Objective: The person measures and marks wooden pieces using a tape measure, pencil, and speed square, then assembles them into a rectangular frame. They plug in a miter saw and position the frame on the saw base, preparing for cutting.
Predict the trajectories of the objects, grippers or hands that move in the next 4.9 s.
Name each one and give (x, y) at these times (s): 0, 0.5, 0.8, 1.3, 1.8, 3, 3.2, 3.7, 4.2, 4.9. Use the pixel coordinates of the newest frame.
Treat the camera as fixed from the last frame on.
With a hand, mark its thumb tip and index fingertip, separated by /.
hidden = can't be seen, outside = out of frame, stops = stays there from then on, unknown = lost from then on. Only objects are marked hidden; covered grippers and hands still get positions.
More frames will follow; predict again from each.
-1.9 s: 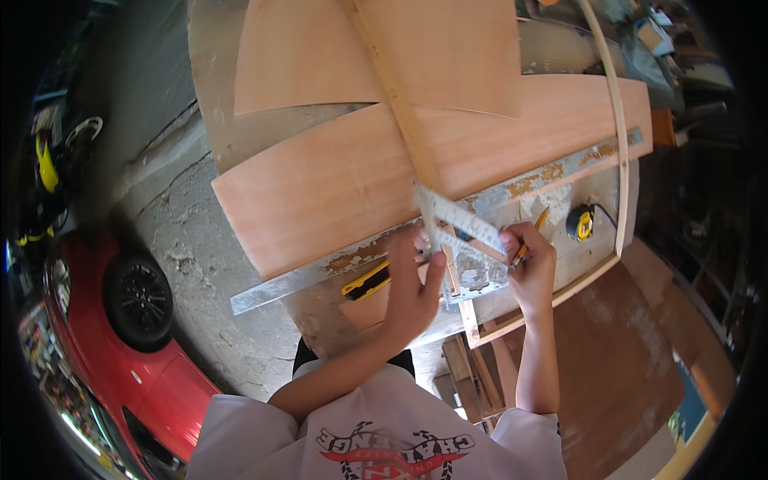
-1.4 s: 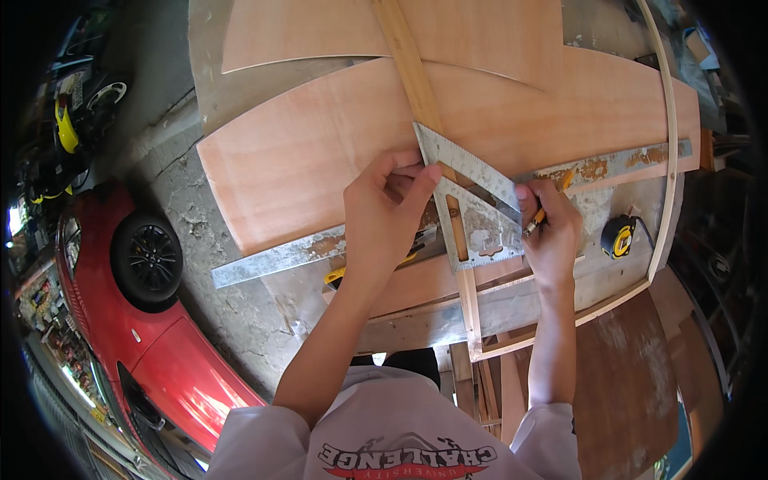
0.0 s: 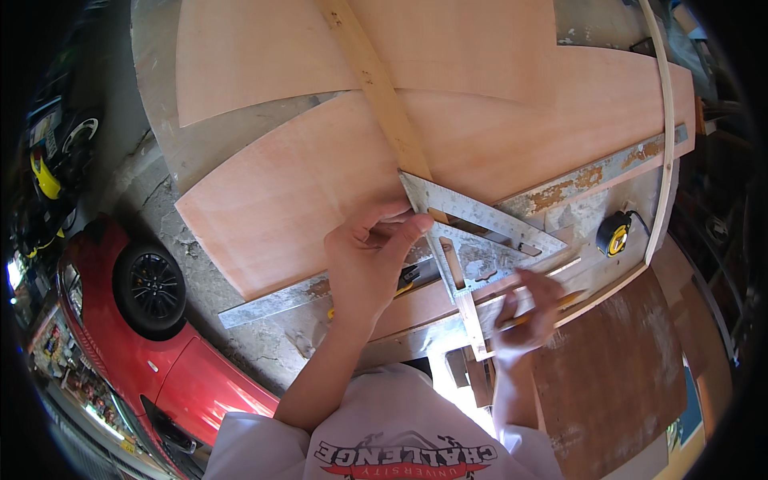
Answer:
yellow pencil: (538, 312) (492, 320) (491, 322) (493, 322) (494, 319) (569, 261) (497, 173) (465, 157) (460, 159) (532, 130)
right hand: (500, 281)/(523, 270) (438, 293)/(465, 286) (436, 296)/(461, 287) (436, 297)/(465, 289) (438, 294)/(467, 290) (575, 278)/(557, 207) (475, 159)/(463, 150) (435, 160)/(431, 160) (437, 167)/(434, 160) (512, 146)/(530, 149)

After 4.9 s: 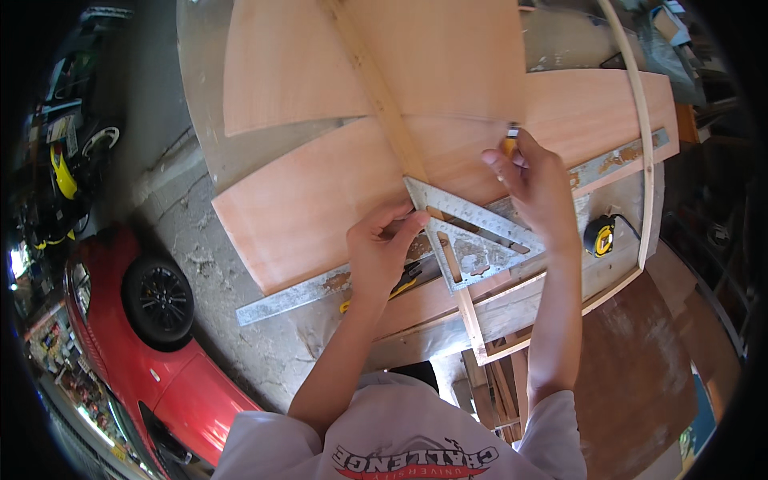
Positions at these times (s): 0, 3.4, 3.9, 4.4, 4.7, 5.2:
right hand: (494, 157)/(511, 161) (598, 332)/(591, 333) (615, 298)/(609, 300) (697, 245)/(693, 244) (684, 239)/(680, 239) (698, 228)/(695, 230)

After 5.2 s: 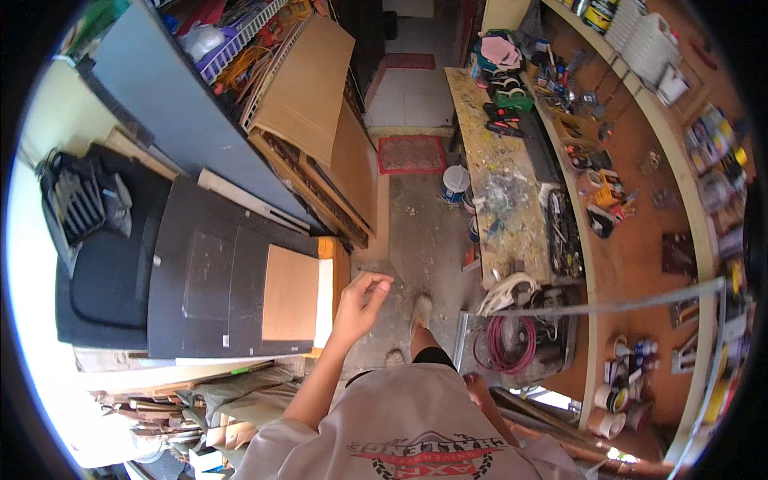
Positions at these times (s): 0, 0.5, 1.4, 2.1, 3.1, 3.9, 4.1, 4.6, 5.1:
coil of white plastic line: hidden hidden outside outside outside outside outside (338, 4) outside
dark wooden door with stickers: (364, 48) (364, 48) (364, 48) (332, 30) (341, 16) outside stops
left hand: (387, 285)/(388, 280) (398, 194)/(396, 198) (360, 59)/(360, 61) (330, 9)/(327, 6) outside outside outside (321, 12)/(320, 16) outside
right hand: (460, 377)/(464, 378) (462, 206)/(462, 204) (415, 52)/(416, 49) outside outside outside outside outside outside

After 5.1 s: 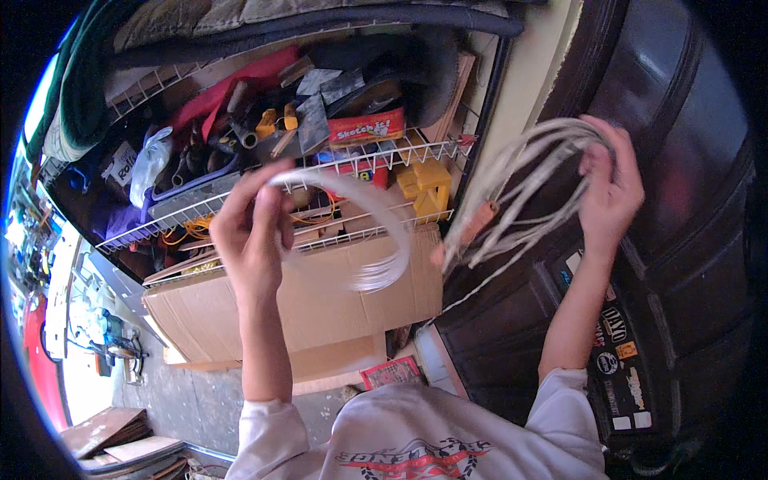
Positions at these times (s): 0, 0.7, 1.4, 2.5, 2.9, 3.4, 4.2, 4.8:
coil of white plastic line: (342, 228) (468, 117) (429, 162) hidden hidden hidden hidden hidden
orange power strip with extension cord: (466, 234) (528, 346) (383, 370) (200, 426) (177, 378) (150, 414) (135, 378) (127, 363)
left hand: (272, 184)/(283, 163) (456, 75)/(454, 70) (296, 379)/(317, 377) (181, 453)/(175, 428) (139, 418)/(141, 391) (113, 426)/(113, 406) (96, 376)/(102, 376) (100, 351)/(103, 353)
right hand: (595, 139)/(587, 119) (641, 315)/(661, 276) (389, 372)/(365, 362) (232, 398)/(226, 401) (224, 383)/(221, 380) (177, 373)/(177, 368) (158, 365)/(161, 360) (110, 337)/(114, 337)

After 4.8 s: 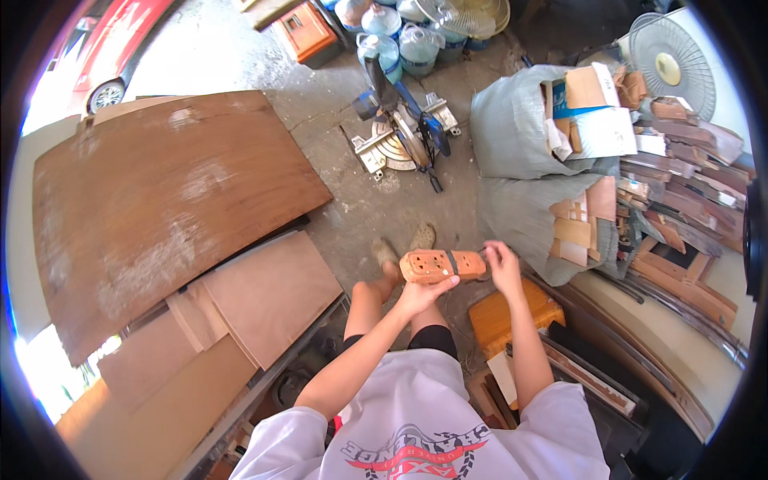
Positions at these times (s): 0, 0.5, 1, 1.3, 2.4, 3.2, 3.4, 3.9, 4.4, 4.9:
orange power strip with extension cord: (442, 265) (387, 186) (379, 166) (374, 168) (369, 177) (370, 177) (372, 177) (382, 176) (385, 171) (379, 165)
black saw power cord: hidden (428, 139) (428, 139) (428, 139) (428, 139) (429, 150) (432, 152) (463, 134) (441, 157) (480, 171)
left hand: (453, 278)/(446, 261) (400, 192)/(388, 178) (388, 173)/(381, 162) (380, 174)/(375, 164) (374, 184)/(368, 172) (375, 184)/(369, 175) (376, 184)/(370, 174) (388, 185)/(382, 174) (391, 180)/(383, 167) (384, 172)/(376, 160)
right hand: (488, 246)/(487, 243) (439, 170)/(436, 170) (434, 163)/(432, 160) (436, 160)/(434, 158) (420, 167)/(429, 160) (427, 160)/(428, 158) (430, 158)/(432, 157) (476, 153)/(481, 148) (455, 172)/(453, 163) (496, 219)/(497, 217)

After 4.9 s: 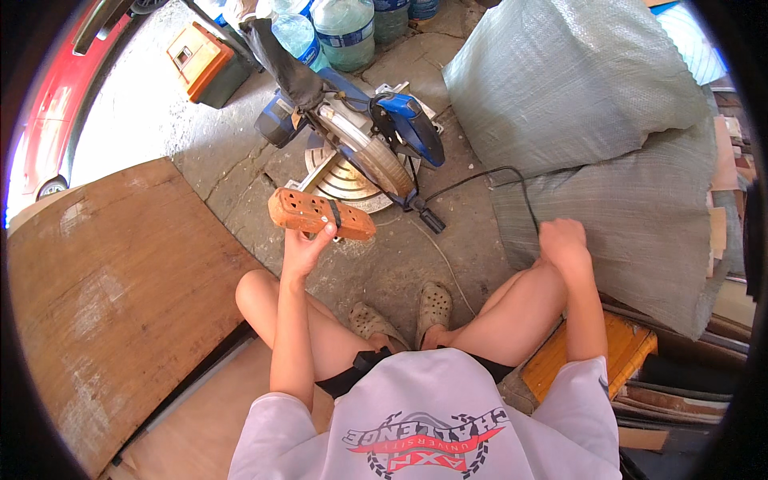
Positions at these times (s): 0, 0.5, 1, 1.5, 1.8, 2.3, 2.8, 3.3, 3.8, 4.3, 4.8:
orange power strip with extension cord: (322, 215) (325, 209) (325, 226) (408, 240) (425, 237) (423, 249) (489, 261) (456, 273) (553, 94) (564, 62) (521, 272)
blue miter saw: (354, 142) (354, 142) (348, 140) (350, 143) (352, 144) (352, 144) (355, 146) (354, 143) (353, 142) (347, 137) (341, 129)
black saw power cord: (502, 170) (482, 175) (482, 175) (482, 175) (482, 175) (418, 206) (452, 203) (404, 195) (457, 60) (477, 55) (533, 190)
left hand: (332, 224)/(316, 206) (338, 220)/(322, 198) (339, 238)/(323, 213) (421, 246)/(408, 225) (437, 246)/(424, 226) (438, 257)/(429, 238) (484, 284)/(483, 253) (447, 303)/(447, 259) (588, 87)/(574, 87) (598, 46)/(584, 49) (538, 309)/(539, 256)
right hand: (548, 243)/(546, 239) (438, 159)/(452, 129) (406, 120)/(419, 108) (407, 121)/(419, 109) (407, 122)/(419, 110) (408, 126)/(419, 110) (411, 128)/(423, 108) (412, 129)/(425, 108) (414, 123)/(425, 109) (402, 112)/(413, 103) (367, 64)/(378, 49)

